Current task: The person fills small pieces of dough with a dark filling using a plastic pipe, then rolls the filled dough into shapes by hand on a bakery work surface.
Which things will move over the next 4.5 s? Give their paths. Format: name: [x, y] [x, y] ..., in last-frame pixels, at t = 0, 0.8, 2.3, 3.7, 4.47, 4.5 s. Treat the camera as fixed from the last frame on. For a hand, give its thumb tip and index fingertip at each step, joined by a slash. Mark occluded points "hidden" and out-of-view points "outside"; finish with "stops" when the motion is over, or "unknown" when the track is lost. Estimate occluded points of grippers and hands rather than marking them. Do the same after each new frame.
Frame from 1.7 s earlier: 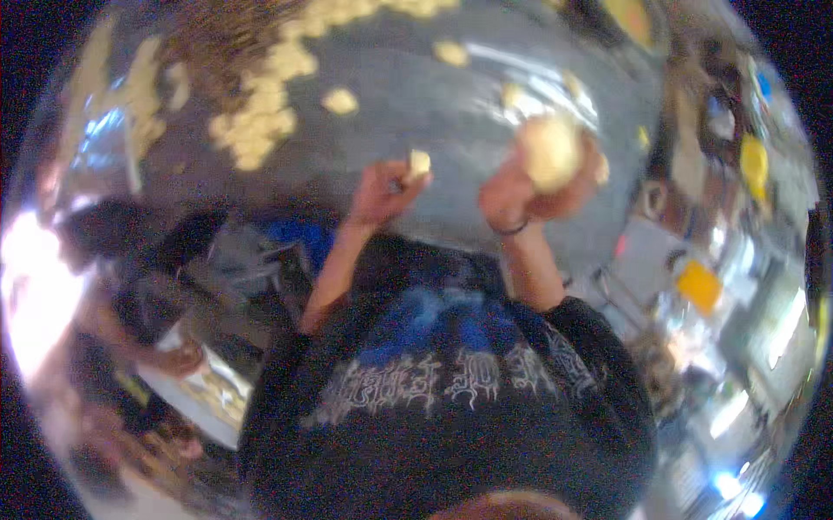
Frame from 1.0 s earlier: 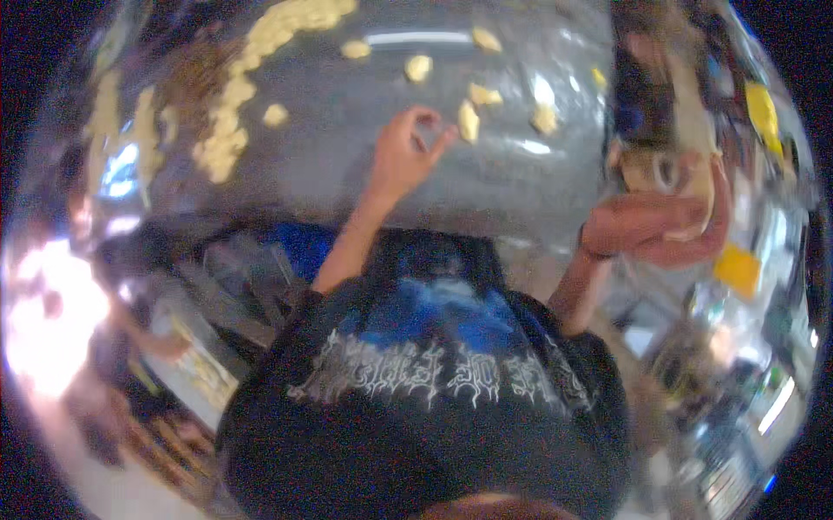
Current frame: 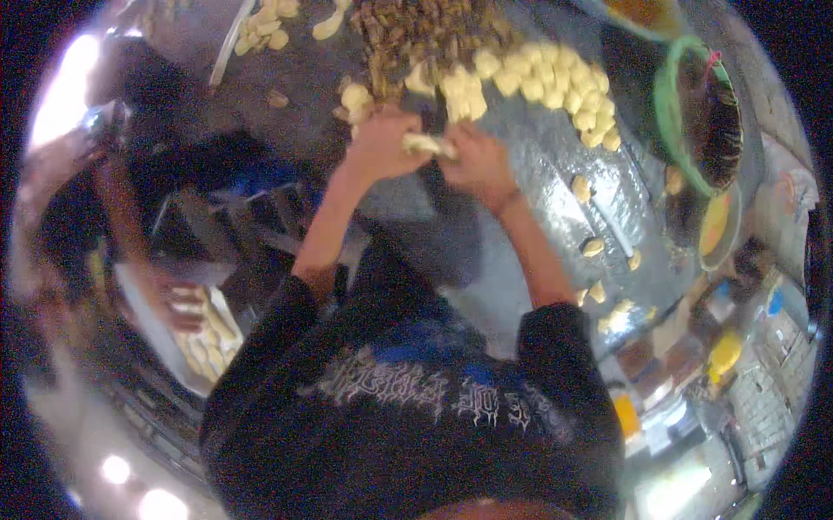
yellow dough piece: [427, 144] [614, 338] hidden hidden hidden hidden
left hand: [413, 153]/[408, 133] [558, 276]/[564, 260] [492, 220]/[496, 210] [597, 349]/[603, 331] [429, 201]/[411, 190] [431, 195]/[413, 185]
right hand: [453, 153]/[451, 139] [641, 331]/[654, 331] [594, 333]/[604, 328] [611, 390]/[620, 390] [574, 301]/[581, 291] [559, 289]/[565, 279]

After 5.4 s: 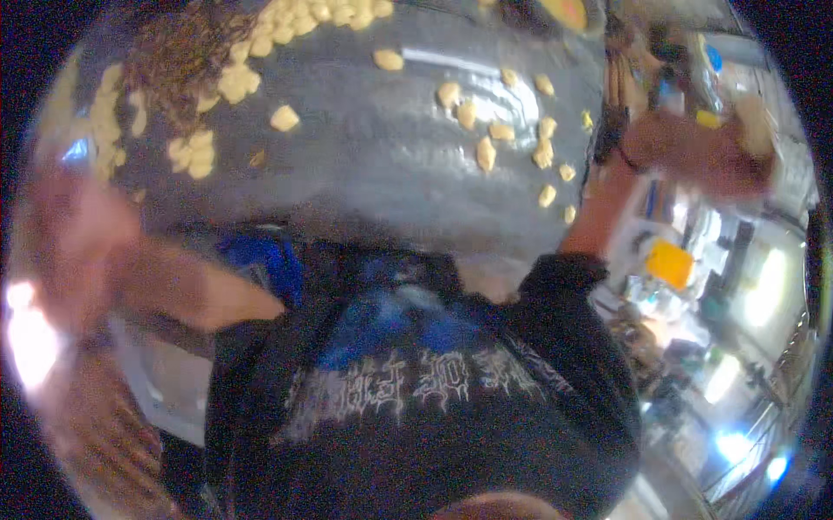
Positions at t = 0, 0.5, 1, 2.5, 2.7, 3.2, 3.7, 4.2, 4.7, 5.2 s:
squarish dough piece: [285, 118] [285, 118] [285, 118] [285, 118] [285, 118] [285, 118] [285, 118] [288, 80] [474, 105] hidden
small dough clump: hidden hidden hidden [365, 171] [480, 195] [427, 142] hidden hidden hidden hidden
small dough clump: hidden hidden hidden hidden hidden [191, 137] [191, 137] [184, 130] [308, 88] hidden
left hand: [80, 183]/[57, 205] [521, 177]/[525, 138] [304, 164]/[288, 149] [347, 176]/[371, 131] [483, 196]/[485, 168] [421, 131]/[425, 119] [252, 92]/[259, 79] [202, 142]/[187, 140] [294, 103]/[285, 95] [234, 108]/[233, 103]
right hand: [593, 83]/[612, 71] [573, 165]/[580, 148] [541, 138]/[542, 124] [563, 237]/[555, 233] [559, 242]/[574, 235] [557, 159]/[575, 152] outside [292, 82]/[292, 65] [442, 96]/[450, 76] [476, 63]/[505, 46]

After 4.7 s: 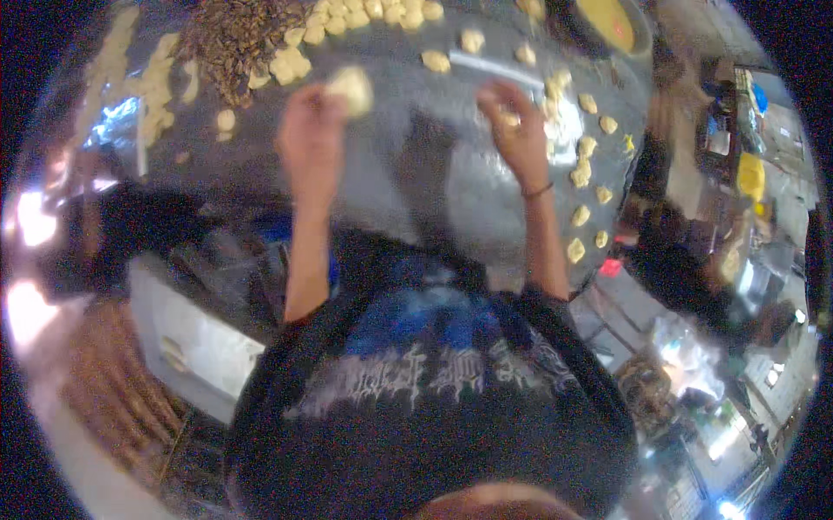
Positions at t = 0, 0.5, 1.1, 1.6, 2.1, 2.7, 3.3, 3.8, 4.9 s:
yellow dough piece: [225, 122] [225, 122] [251, 68] [379, 74] hidden hidden hidden hidden hidden
elongated dough piece: hidden hidden hidden [278, 59] [375, 198] [677, 213] hidden hidden hidden
handful of dough: hidden hidden hidden hidden [277, 68] [277, 68] [277, 68] [291, 90] [446, 172]
left hand: [334, 103]/[327, 95] [279, 102]/[279, 97] [233, 88]/[234, 82] [281, 73]/[284, 59] [347, 168]/[357, 152] [287, 156]/[265, 135] [284, 90]/[288, 99] [281, 77]/[297, 80] [440, 181]/[438, 172]
right hand: [478, 108]/[488, 90] [512, 78]/[541, 63] [340, 93]/[346, 63] [390, 90]/[400, 67] [412, 219]/[401, 196] [644, 199]/[664, 189] [362, 70]/[367, 59] [291, 78]/[293, 80] [427, 262]/[438, 207]

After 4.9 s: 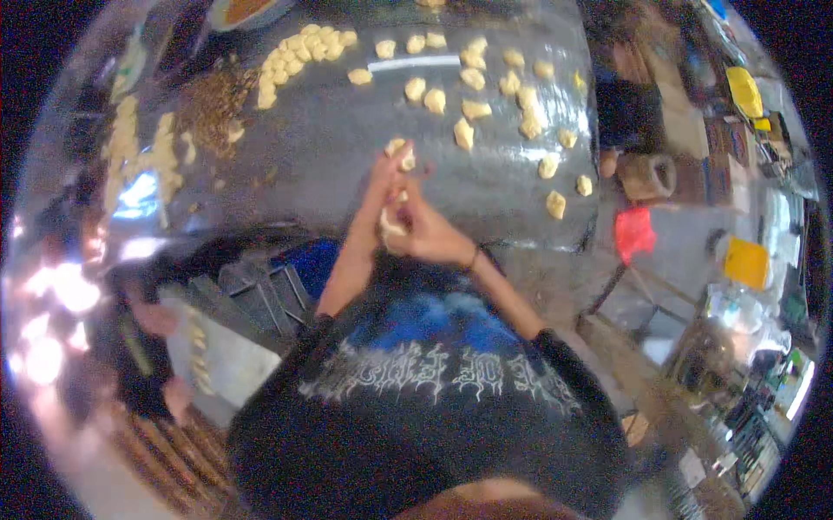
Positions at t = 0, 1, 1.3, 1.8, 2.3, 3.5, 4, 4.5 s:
handful of dough: [400, 156] [295, 106] [313, 82] [302, 134] [330, 169] [240, 139] [247, 143] [258, 181]
yellow dough piece: hidden hidden hidden [493, 52] [494, 82] hidden hidden hidden
left hand: [415, 175]/[417, 170] [332, 102]/[319, 96] [334, 97]/[323, 84] [303, 138]/[299, 130] [332, 174]/[325, 161] [256, 143]/[252, 134] [253, 153]/[249, 142] [260, 190]/[255, 181]
right hand: [391, 232]/[391, 181] [428, 55]/[437, 49] [330, 109]/[337, 97] [494, 78]/[484, 15] [477, 93]/[485, 79] [275, 100]/[272, 98] [277, 130]/[272, 120] [279, 142]/[277, 140]

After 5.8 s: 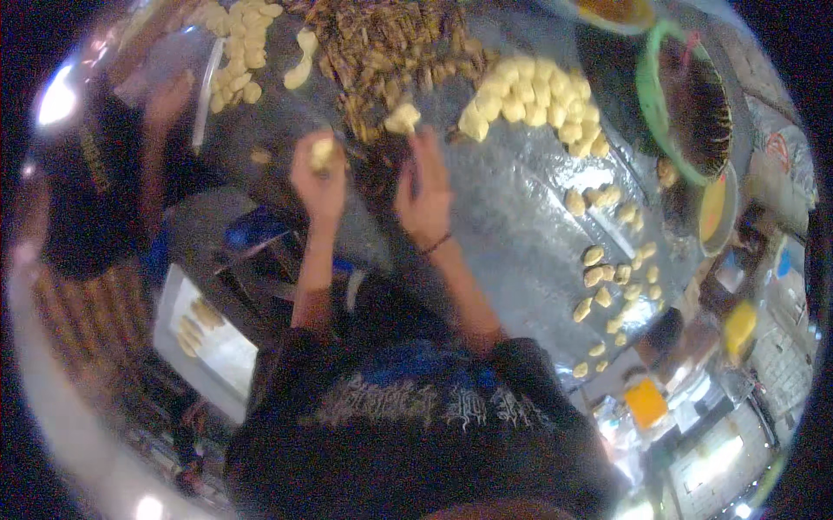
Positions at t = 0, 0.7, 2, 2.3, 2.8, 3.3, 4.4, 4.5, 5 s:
pile of dark filling slices: [391, 58] [391, 58] [391, 58] [391, 58] [391, 58] [370, 35] [372, 55] stops
handful of dough: [323, 156] [327, 152] [274, 202] [285, 195] [378, 110] [338, 181] [320, 156] [320, 155] [335, 153]
small dough lump: [402, 118] [402, 118] [402, 118] [401, 111] [466, 146] stops
left hand: [342, 149]/[333, 139] [340, 148]/[328, 139] [270, 190]/[267, 187] [294, 182]/[284, 180] [400, 108]/[383, 107] [355, 165]/[345, 167] [337, 140]/[331, 144] [340, 139]/[335, 142] [353, 142]/[345, 142]
right hand: [406, 169]/[412, 132] [382, 210]/[366, 170] [338, 117]/[316, 103] [414, 129]/[402, 114] [464, 164]/[465, 135] [392, 45]/[426, 25] [464, 50]/[473, 44] [462, 55]/[471, 51] [455, 80]/[458, 71]

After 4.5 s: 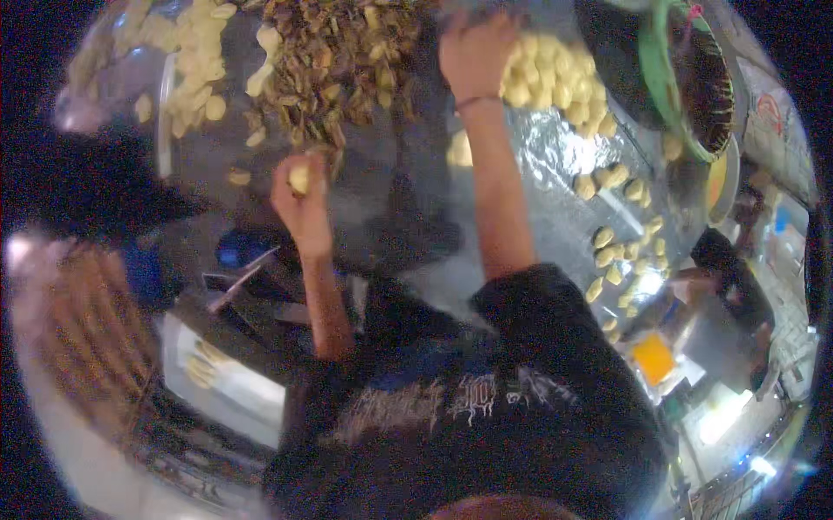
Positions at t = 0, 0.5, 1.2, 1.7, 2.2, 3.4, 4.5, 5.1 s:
pile of dark filling slices: [341, 65] [341, 65] [341, 65] [350, 22] [309, 20] [380, 5] stops
handful of dough: [299, 179] [316, 174] [323, 172] [293, 178] hidden [458, 94] hidden [621, 408]
left hand: [318, 157]/[313, 162] [333, 159]/[324, 159] [343, 153]/[338, 157] [303, 155]/[304, 160] [206, 109]/[203, 93] [450, 96]/[437, 67] [619, 338]/[621, 317] [633, 424]/[649, 407]
right hand: [442, 43]/[451, 37] [437, 72]/[439, 62] [438, 96]/[445, 89] [338, 100]/[366, 66] [320, 8]/outside [457, 119]/[458, 113] [622, 388]/[633, 373] [621, 398]/[619, 381]

